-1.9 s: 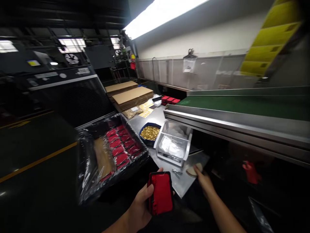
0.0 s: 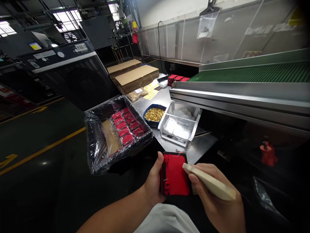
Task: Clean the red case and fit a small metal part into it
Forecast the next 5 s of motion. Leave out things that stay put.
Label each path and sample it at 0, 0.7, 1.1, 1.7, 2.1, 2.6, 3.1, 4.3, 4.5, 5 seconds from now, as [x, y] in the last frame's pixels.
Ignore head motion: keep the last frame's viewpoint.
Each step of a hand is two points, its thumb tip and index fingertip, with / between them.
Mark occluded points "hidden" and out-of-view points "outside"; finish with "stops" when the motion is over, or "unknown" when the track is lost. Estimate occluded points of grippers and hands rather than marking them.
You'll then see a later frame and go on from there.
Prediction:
red and black plastic case: [175, 174] [177, 186] [170, 181] [168, 182] [168, 179] [167, 184] [166, 181] [165, 169] [168, 170] [171, 180]
beige wedge-shaped scraper: [209, 182] [199, 202] [188, 195] [187, 223] [207, 197] [182, 189] [209, 147] [200, 144] stops
left hand: [160, 152]/[184, 161] [165, 160]/[184, 164] [162, 157]/[178, 169] [157, 156]/[176, 167] [155, 156]/[176, 167] [158, 159]/[176, 165] [153, 157]/[174, 164] [154, 156]/[165, 153] [168, 184]/[167, 151] [179, 214]/[172, 156]
right hand: [194, 178]/[194, 169] [187, 197]/[184, 188] [183, 192]/[179, 186] [172, 220]/[175, 210] [190, 195]/[189, 187] [175, 189]/[173, 182] [204, 143]/[213, 143] [177, 195]/[174, 183] [185, 178]/[181, 162] [180, 196]/[181, 164]

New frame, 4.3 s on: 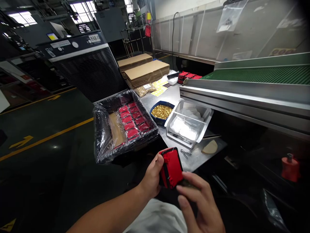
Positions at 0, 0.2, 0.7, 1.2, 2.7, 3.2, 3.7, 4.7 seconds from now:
red and black plastic case: [171, 168] [174, 170] [177, 181] [180, 194] [173, 182] [165, 183] [160, 175] [161, 182]
small metal clippers: [186, 153] [186, 153] [186, 153] [186, 153] [186, 153] [186, 153] [190, 155] [160, 172]
left hand: [161, 154]/[171, 152] [175, 186]/[174, 151] [184, 218]/[180, 157] [185, 230]/[185, 167] [163, 156]/[167, 157] [147, 151]/[170, 156] [141, 148]/[162, 151] [150, 151]/[167, 157]
right hand: [182, 197]/[180, 185] [193, 181]/[188, 164] [186, 199]/[188, 166] [199, 190]/[189, 174] [174, 197]/[181, 168] [183, 172]/[168, 173] [186, 157]/[189, 154] [164, 179]/[161, 174]

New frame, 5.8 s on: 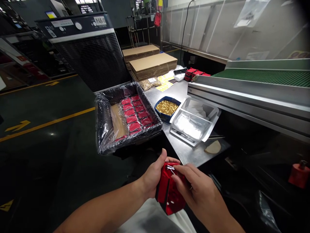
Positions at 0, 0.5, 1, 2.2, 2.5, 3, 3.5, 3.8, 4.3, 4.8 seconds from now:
red and black plastic case: [170, 188] [172, 190] [174, 192] [194, 187] [193, 190] [192, 190] [191, 192] [194, 197] [193, 188] [194, 186]
small metal clippers: [171, 169] [180, 167] [174, 171] [205, 166] [201, 166] [200, 165] [196, 165] [196, 165] [212, 170] [216, 165]
left hand: [164, 149]/[179, 164] [165, 149]/[181, 165] [167, 151]/[182, 168] [195, 194]/[198, 174] [206, 208]/[200, 181] [204, 211]/[201, 180] [203, 208]/[192, 189] [203, 228]/[190, 195] [199, 209]/[188, 188] [198, 207]/[186, 190]
right hand: [177, 178]/[172, 170] [185, 179]/[180, 170] [180, 182]/[176, 171] [209, 165]/[201, 173] [204, 166]/[198, 171] [204, 164]/[199, 175] [199, 164]/[196, 175] [200, 163]/[196, 173] [213, 168]/[204, 170] [221, 164]/[211, 168]

